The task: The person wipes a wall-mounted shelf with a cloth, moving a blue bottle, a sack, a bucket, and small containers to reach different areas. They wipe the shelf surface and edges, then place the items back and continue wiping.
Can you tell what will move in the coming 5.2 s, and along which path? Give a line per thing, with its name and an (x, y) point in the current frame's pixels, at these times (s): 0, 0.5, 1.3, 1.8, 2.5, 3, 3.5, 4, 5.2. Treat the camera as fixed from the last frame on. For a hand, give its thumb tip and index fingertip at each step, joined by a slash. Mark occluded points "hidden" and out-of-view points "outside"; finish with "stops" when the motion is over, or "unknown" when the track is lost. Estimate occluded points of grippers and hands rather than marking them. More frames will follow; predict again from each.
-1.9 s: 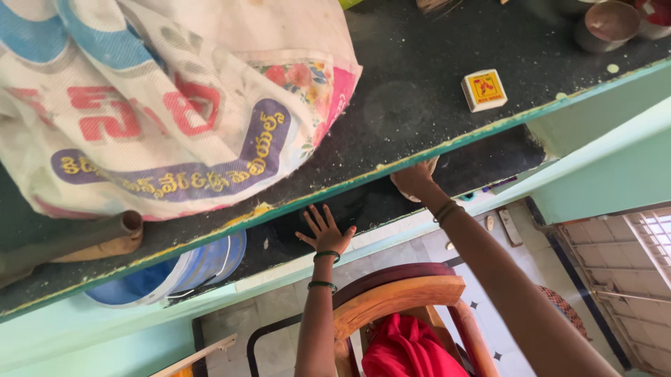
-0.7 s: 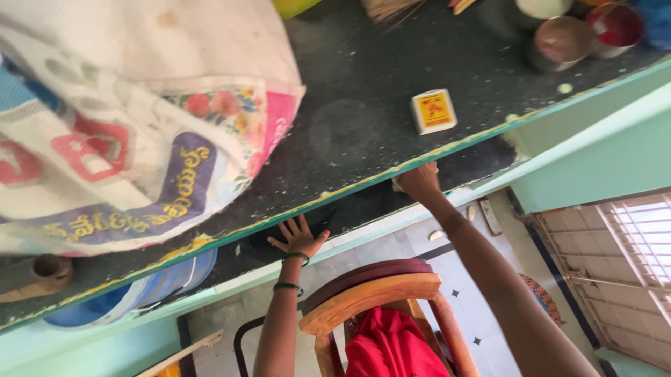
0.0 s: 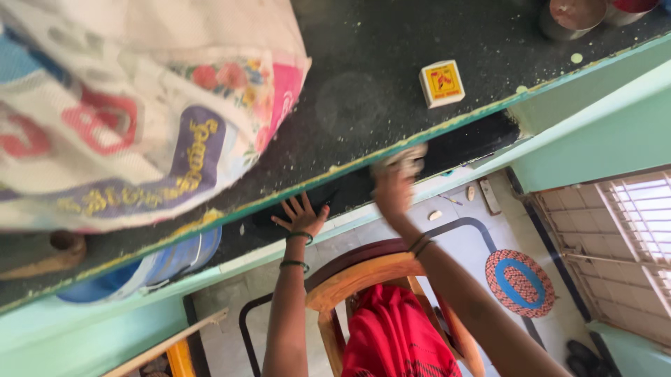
beige wiping cloth: (404, 162) (387, 171) (356, 186) (303, 203) stops
white and yellow paint bucket: hidden hidden hidden (467, 108) (406, 154) (371, 179) (375, 176) stops
round white bucket lid: hidden hidden hidden hidden (408, 153) (352, 198) (351, 190) (286, 187) (240, 230)
small red tub of white powder: hidden hidden hidden hidden hidden (362, 152) (440, 146) (484, 197) (437, 238)
left hand: (327, 207)/(302, 193) (316, 227)/(302, 193) (315, 228)/(295, 197) (275, 272)/(264, 259) (316, 238)/(313, 228) (342, 174)/(333, 168) (333, 169)/(328, 170) (277, 172)/(277, 166) (356, 180)/(343, 177)
right hand: (381, 181)/(382, 167) (390, 132)/(390, 125) (379, 168)/(391, 154) (506, 51)/(496, 33) (420, 160)/(438, 156) (383, 150)/(402, 143) (467, 161)/(473, 155) (507, 212)/(516, 212) (462, 247)/(467, 243)

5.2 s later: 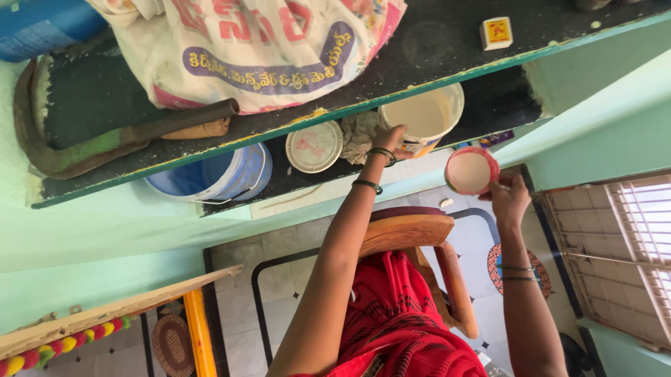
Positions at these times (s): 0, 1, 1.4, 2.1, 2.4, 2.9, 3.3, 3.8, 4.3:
white and yellow paint bucket: (421, 121) (432, 133) (426, 129) (432, 120) (437, 111) (434, 110) (436, 117) stops
small red tub of white powder: (471, 172) (507, 201) (521, 195) (533, 184) (539, 177) (533, 177) (495, 180) (466, 176) (453, 179)
left hand: (405, 124)/(390, 126) (408, 173)/(398, 147) (411, 165)/(401, 142) (412, 154)/(394, 127) (420, 133)/(407, 119) (418, 116)/(400, 112) (412, 132)/(396, 111) (325, 163)/(323, 169) (312, 162)/(315, 163)
right hand: (491, 178)/(496, 177) (515, 200)/(518, 198) (526, 197)/(527, 194) (524, 190)/(524, 188) (530, 187)/(532, 185) (526, 192)/(527, 190) (502, 191)/(503, 189) (489, 185)/(491, 182) (492, 190)/(495, 186)

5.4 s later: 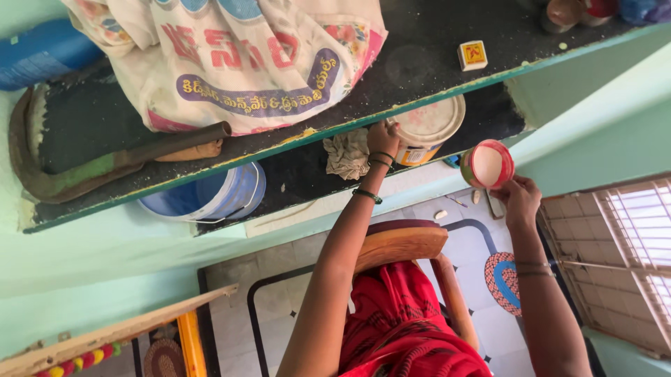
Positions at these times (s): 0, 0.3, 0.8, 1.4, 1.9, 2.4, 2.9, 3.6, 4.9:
beige wiping cloth: (347, 154) (347, 154) (358, 164) (449, 127) (437, 126) (445, 120) (452, 113) (408, 140) (394, 150)
white and yellow paint bucket: (427, 136) (427, 136) (427, 136) (410, 142) (417, 143) (422, 139) (410, 137) (415, 146) (411, 142)
round white bucket lid: (428, 119) (424, 126) (424, 126) (412, 123) (412, 124) (421, 125) (415, 123) (434, 113) (415, 123)
small red tub of white powder: (486, 164) (480, 129) (480, 111) stops
left hand: (397, 122)/(391, 125) (374, 140)/(365, 139) (359, 173)/(343, 173) (389, 149)/(383, 133) (410, 144)/(391, 120) (417, 139)/(388, 118) (383, 119)/(376, 115) (353, 127)/(379, 126) (378, 135)/(373, 128)
right hand: (505, 180)/(506, 177) (486, 148)/(496, 145) (468, 141)/(470, 140) (447, 133)/(448, 114) (448, 137)/(433, 117) (400, 106)/(398, 92) (446, 89)/(440, 83) (395, 135)/(393, 123) (394, 157)/(403, 145)

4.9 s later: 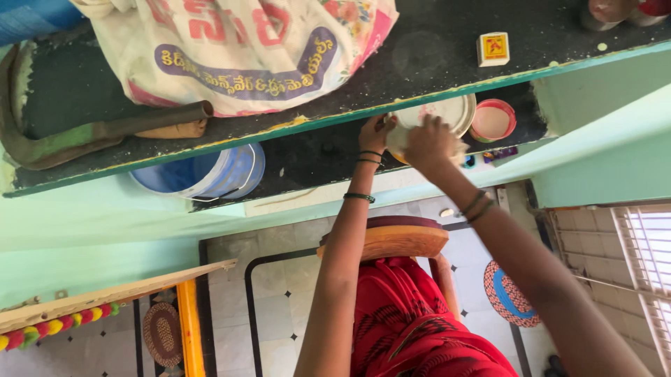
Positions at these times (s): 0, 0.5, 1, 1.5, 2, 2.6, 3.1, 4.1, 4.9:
beige wiping cloth: (407, 142) (398, 149) (487, 120) (487, 116) (469, 125) (480, 116) (473, 135) (501, 121) (475, 139)
white and yellow paint bucket: (430, 134) (441, 135) (433, 132) (435, 135) (434, 135) (444, 130) (439, 132) (432, 137) (420, 143)
round white bucket lid: (438, 114) (446, 116) (438, 111) (437, 120) (435, 121) (445, 119) (444, 115) (439, 122) (422, 126)
left hand: (395, 123)/(390, 115) (394, 120)/(390, 119) (408, 120)/(398, 110) (417, 125)/(396, 105) (419, 137)/(401, 105) (444, 132)/(414, 114) (413, 107)/(404, 108) (409, 107)/(403, 111) (391, 107)/(382, 113)
right hand: (407, 149)/(419, 138) (416, 148)/(405, 132) (479, 127)/(487, 108) (488, 121)/(494, 92) (473, 118)/(465, 110) (494, 105)/(483, 83) (474, 141)/(466, 119) (494, 121)/(503, 100) (450, 142)/(452, 136)

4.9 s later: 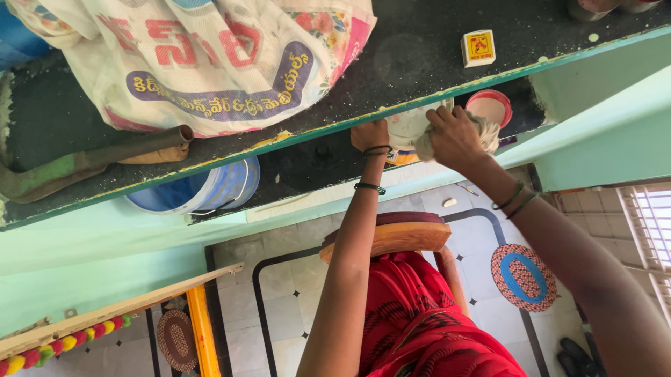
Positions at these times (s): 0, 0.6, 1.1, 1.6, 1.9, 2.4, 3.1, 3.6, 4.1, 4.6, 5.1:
beige wiping cloth: (461, 139) (492, 158) (456, 118) (474, 106) (428, 128) (452, 137) (396, 157) (439, 114) (424, 131) (408, 149) (431, 118)
white and yellow paint bucket: (409, 145) (409, 138) (405, 137) (406, 138) (401, 145) (405, 142) (394, 140) (399, 139) (395, 142) (393, 141) (390, 135)
round white bucket lid: (410, 127) (413, 122) (406, 123) (407, 124) (400, 131) (406, 128) (398, 122) (401, 126) (398, 129) (399, 120) (391, 118)
left hand: (377, 110)/(369, 117) (379, 98)/(366, 93) (377, 112)/(363, 108) (368, 115)/(359, 111) (364, 122)/(358, 118) (365, 123)/(359, 117) (359, 113)/(354, 109) (373, 116)/(364, 106) (372, 115)/(352, 100) (368, 113)/(352, 107) (362, 105)/(360, 107)
right hand: (437, 143)/(438, 138) (508, 152)/(495, 136) (453, 100)/(450, 79) (426, 94)/(424, 75) (425, 133)/(432, 117) (443, 127)/(452, 108) (407, 160)/(402, 142) (420, 92)/(423, 65) (387, 97)/(383, 76) (407, 144)/(412, 126) (439, 76)/(436, 66)

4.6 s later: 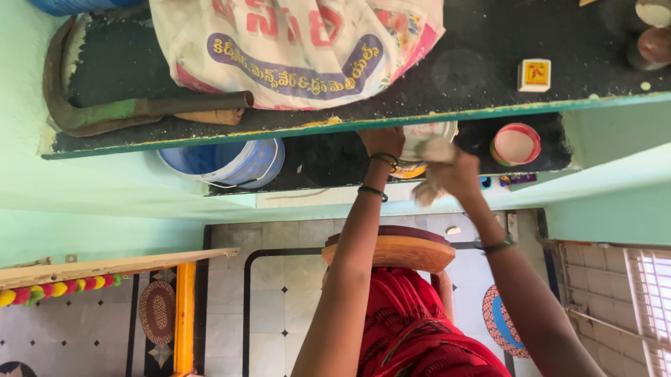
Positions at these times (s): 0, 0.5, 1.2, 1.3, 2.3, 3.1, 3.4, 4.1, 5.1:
beige wiping cloth: (434, 165) (462, 139) (451, 131) (449, 132) (454, 136) (465, 144) (470, 147) (439, 164) (412, 147)
white and yellow paint bucket: (417, 155) (415, 149) (403, 150) (404, 150) (408, 156) (409, 155) (415, 154) (413, 155) (419, 154)
round white bucket lid: (428, 136) (419, 133) (407, 140) (407, 141) (412, 146) (414, 144) (423, 140) (419, 140) (440, 138)
left hand: (399, 123)/(384, 114) (394, 115)/(391, 117) (382, 119)/(380, 113) (383, 123)/(380, 111) (384, 125)/(382, 122) (383, 126)/(383, 121) (387, 127)/(385, 123) (383, 122)/(382, 118) (402, 150)/(402, 117)
right hand: (434, 160)/(442, 144) (478, 100)/(476, 91) (390, 117)/(391, 103) (387, 121)/(387, 107) (399, 121)/(402, 100) (411, 113)/(412, 91) (444, 118)/(442, 99) (436, 159)/(450, 132) (417, 107)/(420, 95)

